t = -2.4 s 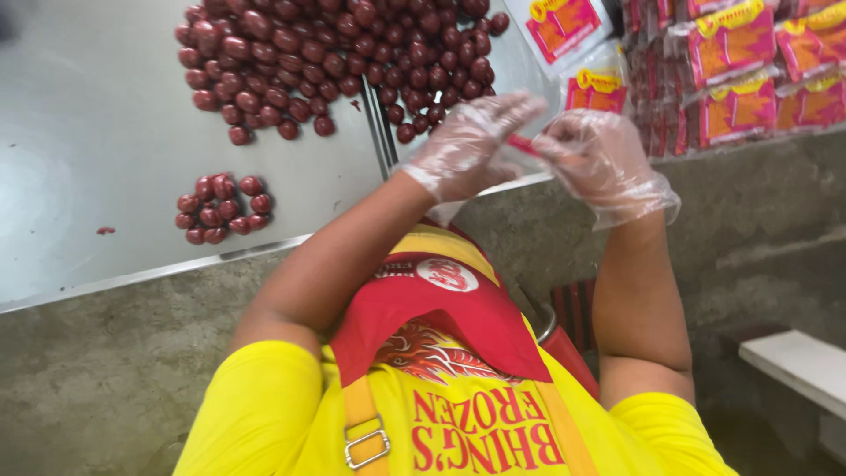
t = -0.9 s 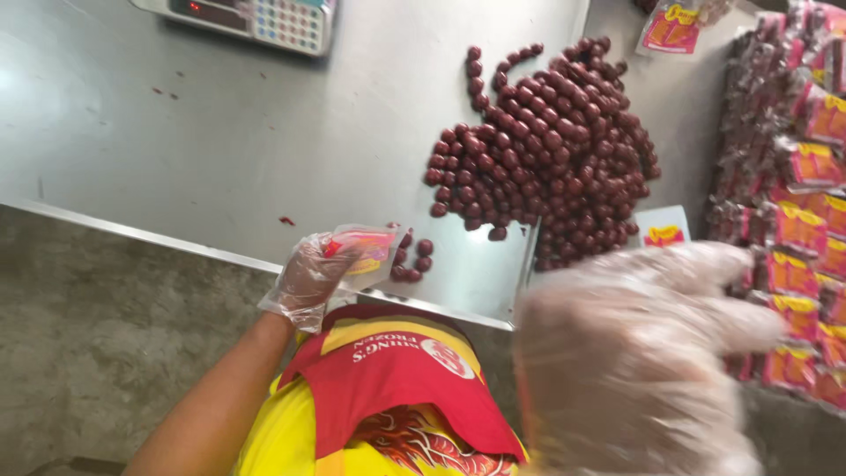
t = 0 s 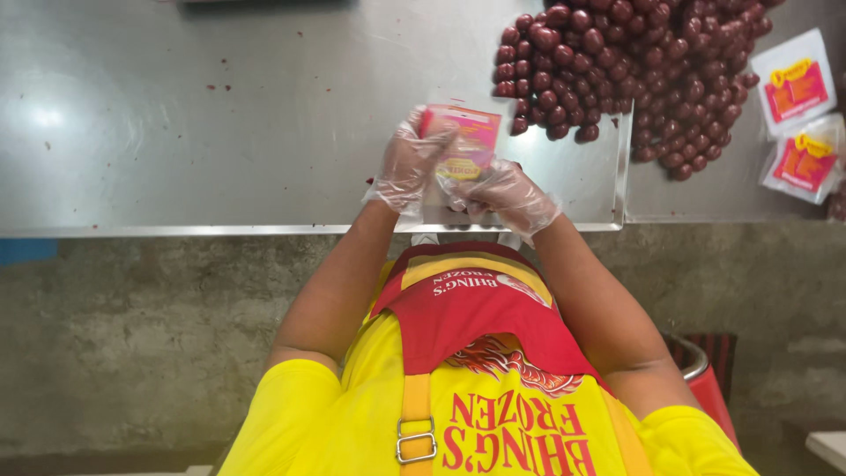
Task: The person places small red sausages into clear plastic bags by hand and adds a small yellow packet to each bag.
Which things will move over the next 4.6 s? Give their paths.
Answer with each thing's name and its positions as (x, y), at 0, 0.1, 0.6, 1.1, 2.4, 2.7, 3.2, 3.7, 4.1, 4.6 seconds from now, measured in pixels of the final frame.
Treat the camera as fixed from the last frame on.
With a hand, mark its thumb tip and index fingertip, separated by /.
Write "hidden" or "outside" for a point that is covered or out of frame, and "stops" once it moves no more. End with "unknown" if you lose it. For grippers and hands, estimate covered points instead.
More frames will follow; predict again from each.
clear plastic bag with pink and yellow label: (463, 143) (455, 143) (488, 140) (494, 135) (491, 159) stops
string of small red sausages: (471, 198) (471, 198) (471, 198) (471, 198) (471, 198) (502, 201) (494, 203) (493, 202) (491, 204) (496, 186)
left hand: (456, 131)/(457, 115) (443, 115)/(431, 81) (456, 134)/(462, 109) (453, 152)/(479, 127) (486, 198)/(477, 160) (475, 182)/(471, 166) (479, 181)/(479, 170) (474, 207)/(468, 175) (478, 195)/(459, 185) (475, 223)/(490, 176)
right hand: (459, 184)/(455, 180) (461, 176)/(459, 179) (460, 170)/(461, 163) (513, 137)/(528, 123) (505, 177)/(516, 170) (515, 208)/(516, 199) (497, 202)/(504, 182) (502, 189)/(509, 190) (482, 207)/(506, 196) (502, 178)/(517, 181)

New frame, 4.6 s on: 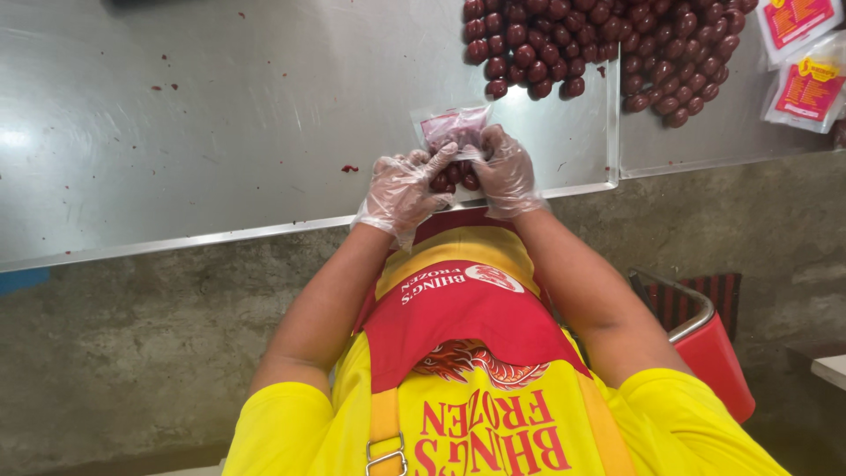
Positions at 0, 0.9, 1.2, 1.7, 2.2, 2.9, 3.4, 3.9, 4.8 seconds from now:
clear plastic bag with pink and yellow label: (453, 134) (455, 133) (453, 130) (440, 154) (439, 153) (445, 168) (425, 163) (428, 149) (408, 195)
string of small red sausages: (455, 165) (455, 126) (451, 122) (439, 146) (435, 148) (439, 181) (419, 179) (422, 166) hidden
left hand: (446, 202)/(454, 148) (444, 163)/(458, 143) (436, 153)/(456, 143) (421, 179)/(433, 165) (435, 183)/(434, 170) (411, 159)/(424, 153) (401, 183)/(400, 130) (429, 164)/(430, 136) (406, 200)/(390, 198)
right hand: (470, 148)/(486, 148) (461, 170)/(462, 140) (468, 160)/(466, 146) (468, 188)/(464, 164) (459, 171)/(458, 172) (475, 156)/(469, 149) (460, 152)/(449, 151) (456, 192)/(466, 111) (435, 194)/(430, 191)

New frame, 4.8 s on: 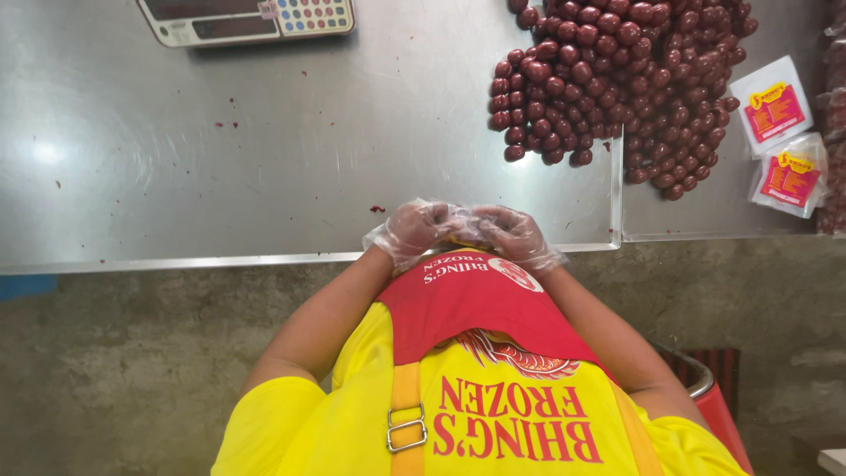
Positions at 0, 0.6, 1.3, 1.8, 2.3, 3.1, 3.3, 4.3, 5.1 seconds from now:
clear plastic bag with pink and yellow label: (457, 223) (485, 204) (477, 205) (628, 198) outside hidden hidden hidden hidden
left hand: (456, 226)/(442, 224) (482, 211)/(481, 193) (473, 185)/(480, 195) (600, 186)/(606, 153) (575, 159)/(567, 158) (514, 185)/(500, 181) (556, 178)/(543, 173) (428, 52)/(432, 51) (394, 169)/(380, 164)
right hand: (481, 226)/(476, 224) (492, 184)/(490, 164) (533, 186)/(499, 182) (660, 188)/(639, 168) outside unknown

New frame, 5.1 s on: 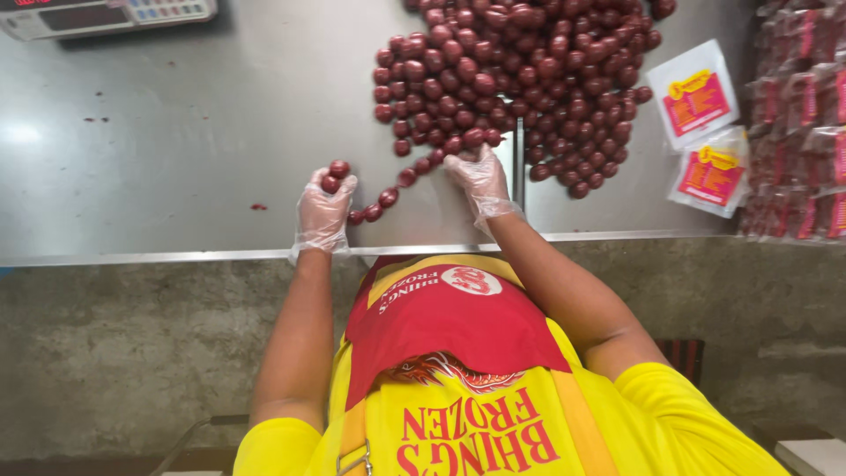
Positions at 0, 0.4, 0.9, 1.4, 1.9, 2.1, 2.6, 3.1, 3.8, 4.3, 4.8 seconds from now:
clear plastic bag with pink and yellow label: (711, 175) (711, 175) (711, 175) (711, 175) (711, 175) (711, 175) (711, 175) (756, 174) (753, 180) (741, 178) (767, 187)
string of small red sausages: (404, 180) (422, 184) (435, 193) (421, 179) (434, 170) (435, 165) (412, 173) (385, 177) stops
left hand: (350, 175)/(336, 168) (391, 166)/(381, 137) (408, 190)/(418, 157) (393, 166)/(401, 133) (432, 168)/(431, 140) (431, 171)/(413, 134) (404, 174)/(390, 149) (492, 176)/(497, 169) (589, 193)/(599, 187) (587, 206)/(599, 201) (579, 208)/(586, 204)
right hand: (449, 159)/(459, 134) (450, 131)/(464, 102) (445, 204)/(449, 177) (432, 216)/(438, 182) (434, 205)/(439, 168) (438, 199)/(447, 165) (628, 176)/(649, 157) (737, 185)/(742, 190) (754, 197)/(751, 199) (714, 203)/(730, 196) (781, 197)/(768, 197)

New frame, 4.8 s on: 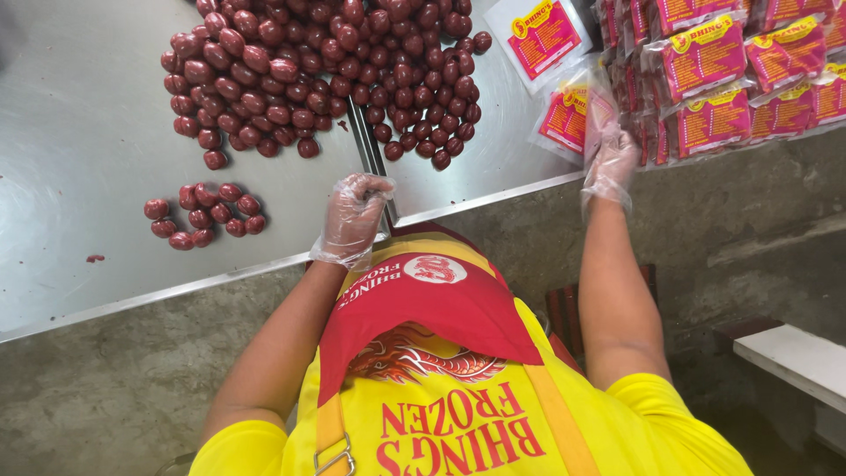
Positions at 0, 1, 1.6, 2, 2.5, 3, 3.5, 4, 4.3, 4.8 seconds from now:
clear plastic bag with pink and yellow label: (599, 116) (286, 135) (240, 110) (187, 85) (253, 226) (198, 194) (210, 186) (220, 186) (212, 186) (210, 183)
string of small red sausages: (204, 214) (204, 214) (204, 214) (204, 214) (204, 214) (204, 214) (246, 221) (254, 221) (251, 220) (236, 218)
left hand: (381, 195)/(387, 188) (268, 146)/(217, 114) (215, 160)/(199, 137) (161, 130)/(158, 121) (229, 229)/(233, 221) (205, 231)/(194, 224) (220, 208)/(191, 183) (222, 219)/(210, 201) (225, 219)/(205, 197) (223, 234)/(206, 206)
right hand: (613, 123)/(604, 126) (320, 171)/(327, 176) (259, 148)/(276, 147) (247, 92)/(256, 107) (279, 221)/(275, 226) (220, 208)/(233, 201) (246, 219)/(245, 213) (250, 212)/(254, 199) (240, 203)/(250, 200) (234, 202)/(260, 203)

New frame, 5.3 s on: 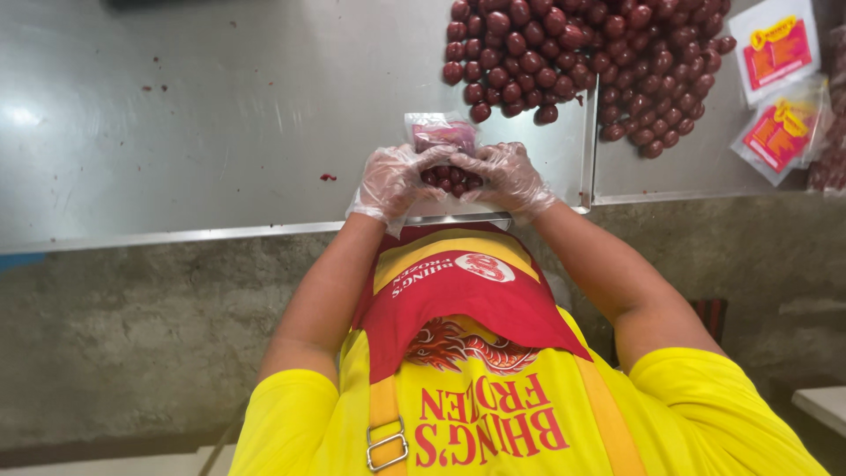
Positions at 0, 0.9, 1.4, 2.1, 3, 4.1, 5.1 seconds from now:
clear plastic bag with pink and yellow label: (442, 136) (464, 121) (457, 151) (450, 146) (431, 149) (428, 164) (835, 185)
string of small red sausages: (449, 172) (493, 100) (484, 129) (469, 140) (422, 173) (488, 187) hidden
left hand: (441, 198)/(452, 152) (451, 150)/(464, 132) (431, 174)/(442, 162) (429, 168)/(435, 167) (428, 167)/(418, 122) (412, 168)/(429, 148) (612, 184)/(610, 157)
right hand: (468, 201)/(452, 159) (468, 151)/(469, 141) (472, 186)/(473, 174) (478, 174)/(477, 168) (475, 142)/(470, 131) (450, 136)/(443, 114) outside

